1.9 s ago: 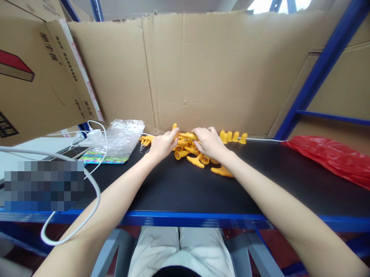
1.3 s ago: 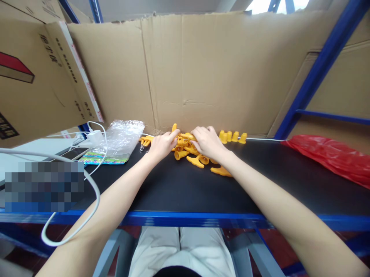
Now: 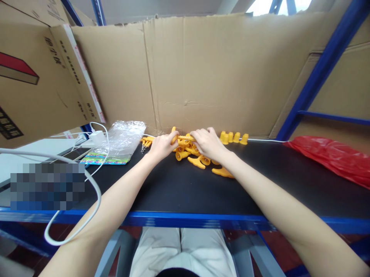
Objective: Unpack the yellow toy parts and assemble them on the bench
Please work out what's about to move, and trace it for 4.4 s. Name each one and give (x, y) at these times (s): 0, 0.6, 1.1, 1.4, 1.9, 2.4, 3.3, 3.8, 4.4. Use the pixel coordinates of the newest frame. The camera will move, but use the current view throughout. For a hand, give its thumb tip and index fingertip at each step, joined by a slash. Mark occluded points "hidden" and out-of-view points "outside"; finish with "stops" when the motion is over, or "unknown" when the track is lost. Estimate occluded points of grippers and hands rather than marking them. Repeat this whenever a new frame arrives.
yellow T-handle corkscrew: (176, 136) (157, 131) (152, 137) (155, 140) (155, 139) (154, 140) (153, 139) hidden hidden
yellow bell-shaped corkscrew sleeve: (192, 138) (207, 130) (207, 131) (207, 131) (225, 126) (243, 137) (237, 139) hidden hidden
yellow T-handle corkscrew: (222, 172) (222, 172) (222, 172) (222, 172) (222, 172) (222, 172) (222, 172) (222, 172) (222, 163)
yellow bell-shaped corkscrew sleeve: hidden (225, 156) (225, 156) (225, 156) (225, 156) (225, 156) (225, 156) (226, 155) (226, 144)
left hand: (176, 141)/(177, 135) (156, 135)/(157, 131) (151, 140)/(157, 136) (161, 143)/(162, 141) (158, 144)/(161, 140) (158, 148)/(157, 138) (157, 146)/(149, 132) (164, 141)/(163, 123) (173, 142)/(180, 125)
right hand: (195, 140)/(192, 137) (206, 132)/(203, 129) (207, 133)/(205, 131) (207, 133)/(205, 131) (221, 127)/(223, 124) (236, 138)/(240, 136) (233, 139)/(232, 140) (214, 154)/(224, 151) (222, 136)/(226, 137)

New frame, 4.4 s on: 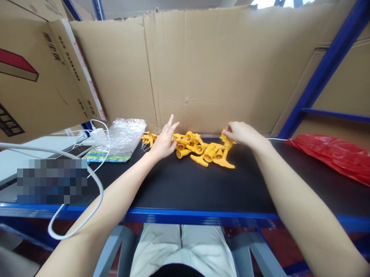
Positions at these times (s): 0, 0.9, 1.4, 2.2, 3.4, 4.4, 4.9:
yellow T-handle corkscrew: (224, 161) (180, 136) (176, 130) (178, 135) (180, 139) (178, 138) (154, 129)
yellow bell-shaped corkscrew sleeve: (228, 142) (194, 137) (196, 132) (196, 134) (195, 138) (195, 138) (206, 129)
left hand: (174, 139)/(181, 123) (185, 144)/(184, 145) (175, 133)/(178, 125) (181, 139)/(181, 132) (180, 143)/(181, 137) (179, 142)/(180, 137) (151, 131)/(155, 127)
right hand: (224, 134)/(227, 135) (194, 139)/(196, 138) (197, 135)/(194, 126) (198, 135)/(196, 135) (197, 141)/(195, 136) (197, 140)/(194, 135) (208, 133)/(204, 128)

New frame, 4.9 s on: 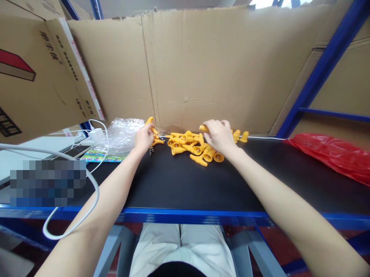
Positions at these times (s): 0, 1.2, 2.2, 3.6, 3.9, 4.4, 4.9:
yellow T-handle corkscrew: (153, 129) (152, 137) (152, 138) hidden hidden hidden hidden
yellow bell-shaped corkscrew sleeve: (205, 129) (240, 123) (243, 138) stops
yellow T-handle corkscrew: hidden (221, 147) (221, 147) (213, 141) (209, 141) (206, 141) (189, 131)
left hand: (150, 131)/(154, 127) (159, 143)/(157, 138) (159, 141)/(157, 135) (162, 137)/(166, 133) (162, 137)/(166, 133) (162, 137)/(166, 132) (186, 143)/(188, 126)
right hand: (207, 132)/(203, 128) (238, 124)/(239, 120) (242, 142)/(243, 132) (213, 144)/(216, 143) (211, 145)/(213, 138) (208, 144)/(211, 141) (198, 135)/(195, 132)

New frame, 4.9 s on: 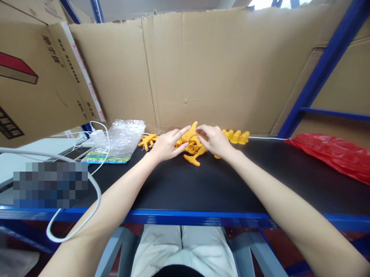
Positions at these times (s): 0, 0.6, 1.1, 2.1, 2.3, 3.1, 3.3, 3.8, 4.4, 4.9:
yellow T-handle corkscrew: (190, 132) (178, 135) (179, 136) (179, 140) (171, 135) (159, 131) (153, 131) (152, 134) (153, 136) hidden
yellow bell-shaped corkscrew sleeve: (201, 133) (196, 136) (197, 136) (202, 135) (225, 123) (247, 137) (251, 139) stops
yellow T-handle corkscrew: hidden hidden hidden hidden (211, 145) (211, 145) (211, 145) (211, 145) (211, 144) (209, 125)
yellow bell-shaped corkscrew sleeve: (218, 154) (218, 154) (218, 154) (218, 154) (218, 154) (218, 154) (218, 154) (218, 154) (220, 153) (220, 133)
left hand: (186, 144)/(189, 127) (181, 140)/(181, 131) (181, 141)/(180, 132) (179, 143)/(177, 137) (169, 140)/(167, 135) (158, 136)/(158, 131) (152, 135)/(155, 131) (153, 144)/(159, 136) (157, 141)/(159, 140) (165, 134)/(167, 124)
right hand: (199, 136)/(196, 133) (196, 139)/(194, 135) (196, 139)/(195, 134) (204, 136)/(201, 136) (223, 127)/(224, 124) unknown

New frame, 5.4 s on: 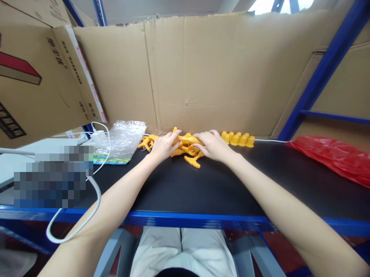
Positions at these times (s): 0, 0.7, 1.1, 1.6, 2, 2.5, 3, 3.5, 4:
yellow T-handle corkscrew: (176, 136) (178, 140) (179, 141) (180, 141) (172, 134) (155, 132) (153, 136) stops
yellow bell-shaped corkscrew sleeve: (195, 140) (196, 142) (195, 142) (198, 138) (215, 127) (228, 140) stops
left hand: (179, 141)/(180, 132) (180, 144)/(181, 135) (180, 145)/(181, 135) (182, 144)/(180, 137) (171, 138)/(169, 134) (156, 135)/(157, 129) (151, 140)/(156, 133) (156, 140)/(157, 135) (161, 141)/(154, 133)
right hand: (196, 144)/(193, 137) (196, 145)/(194, 142) (195, 144)/(193, 140) (199, 139)/(194, 138) (215, 130)/(213, 127) (227, 141)/(228, 137) (231, 141)/(230, 136) (222, 139)/(219, 137) (208, 152)/(204, 150)

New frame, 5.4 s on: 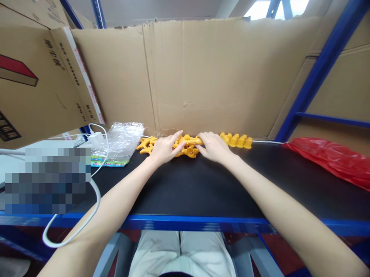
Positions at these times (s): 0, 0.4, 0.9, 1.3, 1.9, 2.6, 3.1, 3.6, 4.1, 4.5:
yellow T-handle corkscrew: (183, 142) (179, 144) (178, 144) (178, 144) (178, 145) (162, 134) (149, 143) (153, 142) (154, 145) hidden
yellow bell-shaped corkscrew sleeve: (199, 142) (196, 144) (195, 144) (194, 143) (194, 144) (213, 133) (236, 131) (235, 143) stops
left hand: (181, 142)/(180, 131) (181, 148)/(180, 140) (180, 148)/(180, 139) (179, 148)/(178, 138) (179, 148)/(179, 139) (161, 138)/(161, 134) (147, 148)/(154, 147) (151, 144)/(157, 140) (160, 145)/(160, 149) (163, 145)/(162, 149)
right hand: (198, 145)/(198, 140) (195, 146)/(194, 144) (194, 147)/(195, 145) (194, 146)/(192, 141) (194, 146)/(193, 143) (213, 135)/(212, 131) (231, 131)/(236, 131) (237, 145)/(239, 142) (222, 140)/(220, 142) (192, 159)/(188, 150)

